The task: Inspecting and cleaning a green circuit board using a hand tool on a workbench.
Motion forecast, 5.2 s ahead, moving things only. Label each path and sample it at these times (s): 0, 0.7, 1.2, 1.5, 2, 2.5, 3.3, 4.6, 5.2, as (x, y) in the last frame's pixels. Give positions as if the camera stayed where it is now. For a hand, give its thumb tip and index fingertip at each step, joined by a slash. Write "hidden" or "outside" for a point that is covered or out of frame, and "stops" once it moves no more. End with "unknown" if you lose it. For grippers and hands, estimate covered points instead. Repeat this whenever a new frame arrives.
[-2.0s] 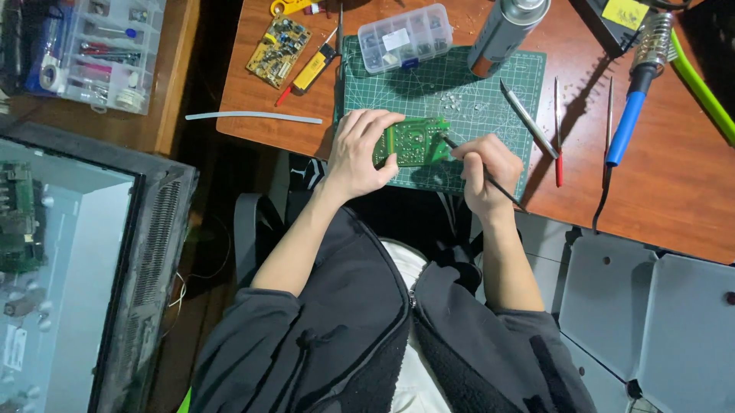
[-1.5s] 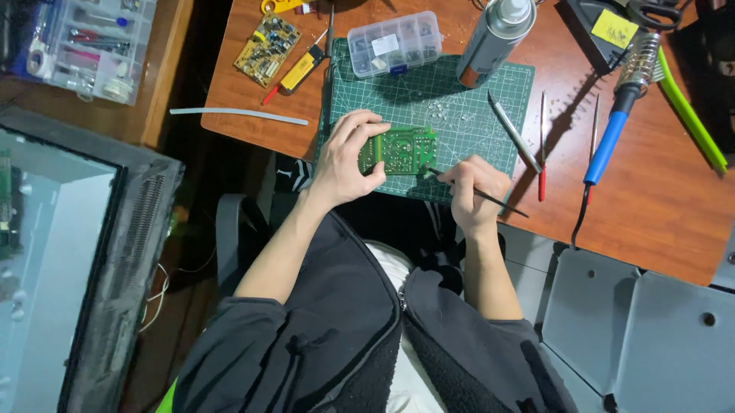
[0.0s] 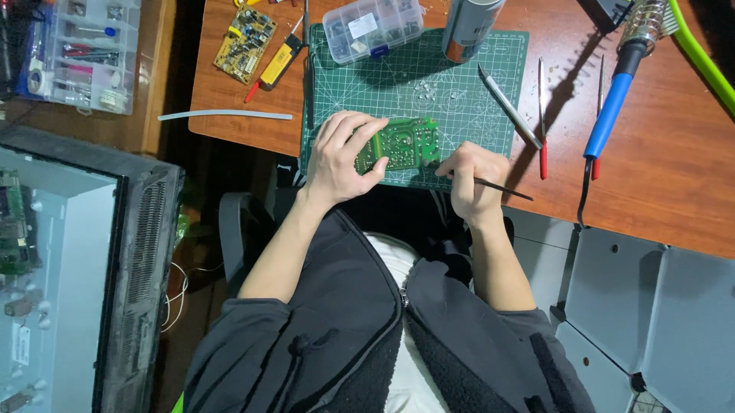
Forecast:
right hand: (466, 151)/(439, 174) (450, 148)/(440, 175) (452, 141)/(437, 164) (451, 142)/(437, 163) (460, 142)/(439, 158) (458, 140)/(436, 156) (450, 144)/(436, 168) (467, 146)/(437, 170) (469, 148)/(438, 170)

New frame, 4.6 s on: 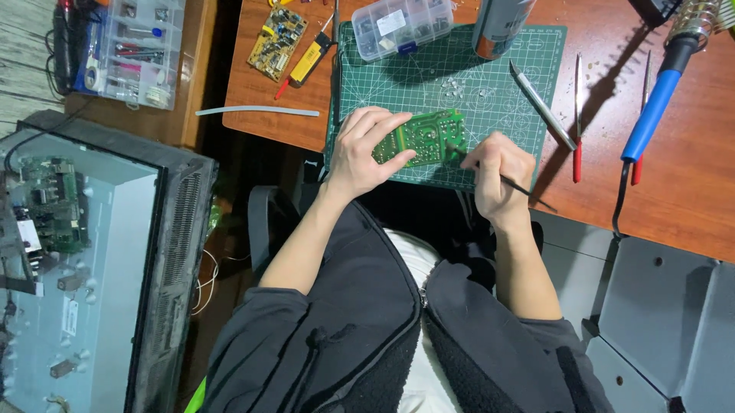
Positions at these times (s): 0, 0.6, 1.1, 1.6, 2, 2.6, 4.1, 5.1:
thin black brush: (503, 178) (500, 179) (505, 180) (503, 180) (500, 181) (501, 181) (492, 180) (487, 181)
right hand: (495, 144)/(463, 168) (496, 147)/(463, 169) (497, 142)/(464, 169) (490, 143)/(462, 170) (477, 142)/(462, 171) (477, 143)/(462, 171) (467, 149)/(452, 169) (470, 160)/(449, 166)

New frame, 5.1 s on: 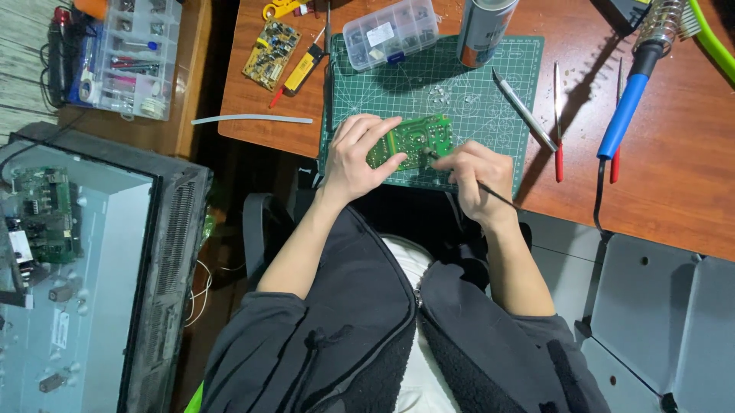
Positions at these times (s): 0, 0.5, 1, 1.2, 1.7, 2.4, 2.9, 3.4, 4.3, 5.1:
green circuit board: (404, 145) (404, 144) (405, 144) (405, 145) (406, 147) (398, 126) (387, 97) (384, 85) (386, 97) (383, 93)
thin black brush: (474, 181) (474, 178) (464, 171) (471, 179) (466, 180) (456, 161) (423, 134) (434, 150) (424, 142) (432, 134)
left hand: (405, 154)/(401, 119) (403, 151)/(398, 119) (389, 139)/(392, 126) (392, 142)/(400, 121) (394, 144)/(404, 120) (389, 117)/(388, 108) (380, 91)/(379, 85) (376, 78)/(382, 72) (381, 121)/(375, 76) (381, 117)/(372, 73)
right hand: (457, 161)/(438, 169) (463, 150)/(443, 167) (454, 153)/(439, 156) (459, 154)/(440, 168) (444, 157)/(438, 169) (442, 141)/(427, 154) (396, 122)/(401, 119) (400, 128)/(411, 135) (391, 114)/(407, 124) (394, 109)/(398, 120)

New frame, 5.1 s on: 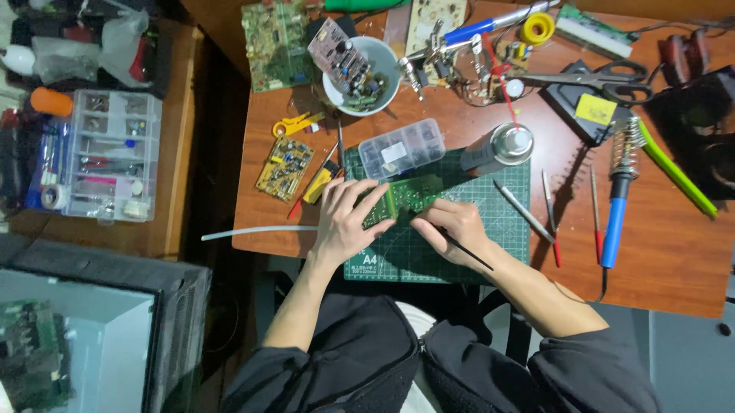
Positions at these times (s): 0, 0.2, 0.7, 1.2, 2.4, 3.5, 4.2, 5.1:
thin black brush: (452, 241) (458, 237) (458, 233) (449, 237) (446, 249) (451, 240) (459, 237) (469, 236)
left hand: (397, 219)/(387, 184) (398, 222)/(387, 183) (394, 217)/(383, 181) (393, 219)/(387, 184) (394, 220)/(394, 189) (402, 187)/(404, 179) (403, 185)/(401, 181) (401, 180)/(400, 182)
right hand: (416, 220)/(416, 226) (418, 216)/(419, 223) (439, 210)/(416, 215) (425, 218)/(415, 222) (412, 231)/(414, 236) (414, 228)/(422, 221) (433, 211)/(435, 226) (446, 209)/(434, 223)

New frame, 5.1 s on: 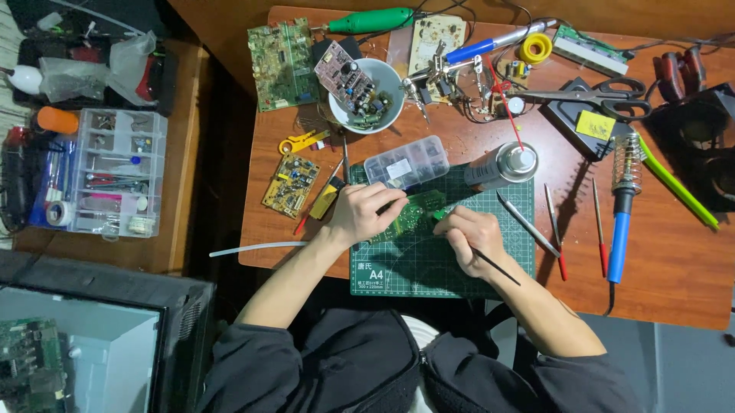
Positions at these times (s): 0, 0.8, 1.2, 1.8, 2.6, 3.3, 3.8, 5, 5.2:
green circuit board: (409, 215) (406, 217) (405, 224) (409, 239) (420, 236) (428, 263) (426, 264) (424, 254) (426, 256)
thin black brush: (475, 251) (481, 237) (484, 242) (493, 266) (499, 275) (492, 289) (489, 287) (499, 292) (491, 287)
left hand: (406, 196)/(405, 198) (403, 196)/(403, 198) (405, 202)/(404, 206) (411, 218)/(412, 220) (417, 259)/(419, 218) (421, 289)/(430, 237) (414, 286)/(414, 234) (410, 279)/(405, 234) (414, 285)/(406, 236)
right hand: (452, 225)/(439, 239) (446, 219)/(453, 224) (480, 229)/(457, 232) (493, 256)/(465, 263) (501, 253)/(470, 270) (495, 264)/(462, 283) (491, 263)/(463, 275) (488, 261)/(471, 287) (479, 260)/(466, 281)

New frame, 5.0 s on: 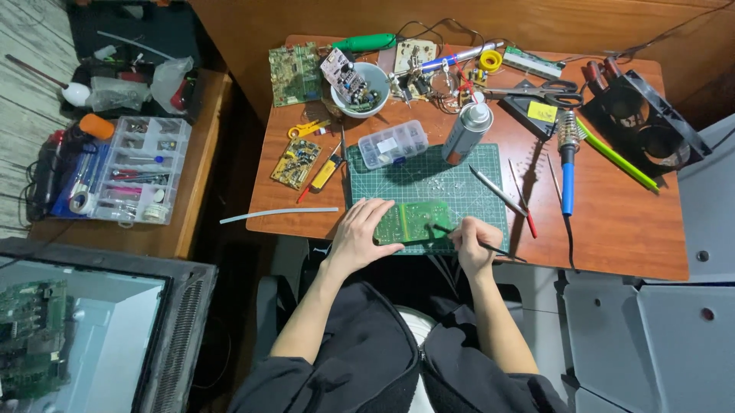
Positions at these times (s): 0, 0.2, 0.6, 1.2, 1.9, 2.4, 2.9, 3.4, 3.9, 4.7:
left hand: (400, 248)/(394, 204) (404, 253)/(395, 205) (407, 259)/(393, 208) (402, 254)/(393, 206) (401, 262)/(400, 209) stops
right hand: (465, 214)/(454, 244) (458, 215)/(449, 240) (462, 214)/(448, 230) (472, 213)/(450, 237) (478, 214)/(445, 233) (462, 217)/(440, 232) (450, 220)/(436, 240) (464, 216)/(441, 240) (467, 217)/(442, 243) (481, 209)/(454, 238)

